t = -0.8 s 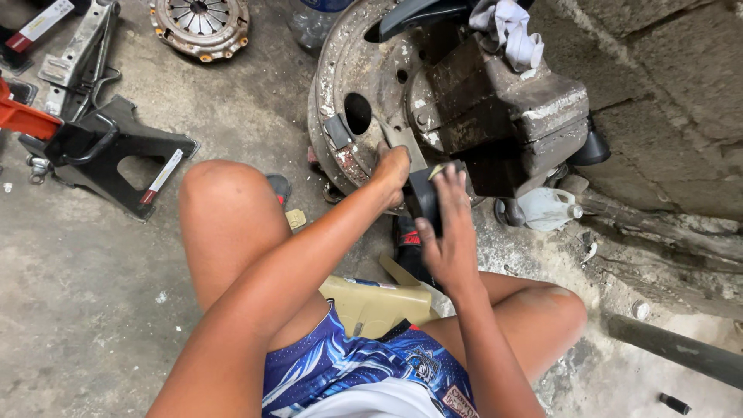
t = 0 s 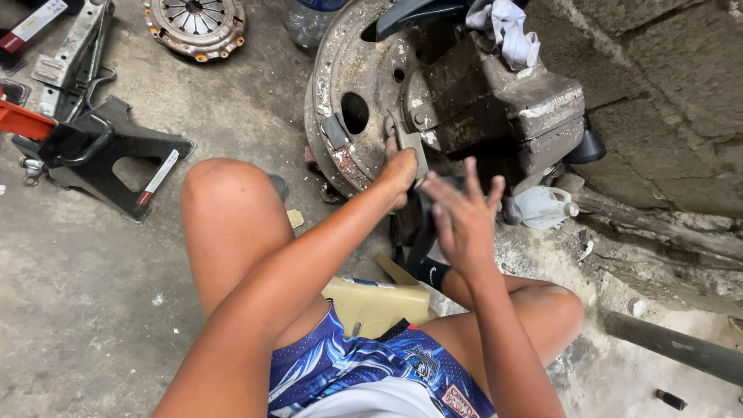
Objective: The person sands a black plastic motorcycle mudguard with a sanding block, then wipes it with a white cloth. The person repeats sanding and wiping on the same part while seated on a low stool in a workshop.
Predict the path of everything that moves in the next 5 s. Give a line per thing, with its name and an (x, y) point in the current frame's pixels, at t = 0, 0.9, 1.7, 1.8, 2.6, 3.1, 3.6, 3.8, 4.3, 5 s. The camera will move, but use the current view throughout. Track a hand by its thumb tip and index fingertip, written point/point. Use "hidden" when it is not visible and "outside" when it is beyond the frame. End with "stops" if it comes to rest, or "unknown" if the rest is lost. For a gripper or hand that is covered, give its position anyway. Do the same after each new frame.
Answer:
black plastic mudguard: (427, 209) (407, 171) (400, 167) (402, 169) (410, 184) (385, 224) (375, 237) (374, 239) (371, 247) (375, 234)
small yellowish sandpaper piece: hidden (398, 156) (433, 179) (440, 175) hidden hidden hidden hidden hidden hidden
left hand: (411, 153)/(392, 137) (391, 132)/(386, 148) (357, 135)/(367, 145) (364, 141)/(361, 151) (386, 195)/(400, 154) (369, 261)/(353, 174) (371, 273)/(324, 195) (371, 276)/(322, 198) (364, 283)/(318, 202) (376, 270)/(323, 192)
right hand: (437, 203)/(425, 180) (407, 192)/(401, 158) (442, 218)/(439, 190) (444, 215)/(447, 183) (413, 226)/(446, 201) (413, 249)/(435, 213) (429, 239)/(423, 220) (425, 228)/(421, 215) (421, 227)/(418, 224) (422, 212)/(414, 219)

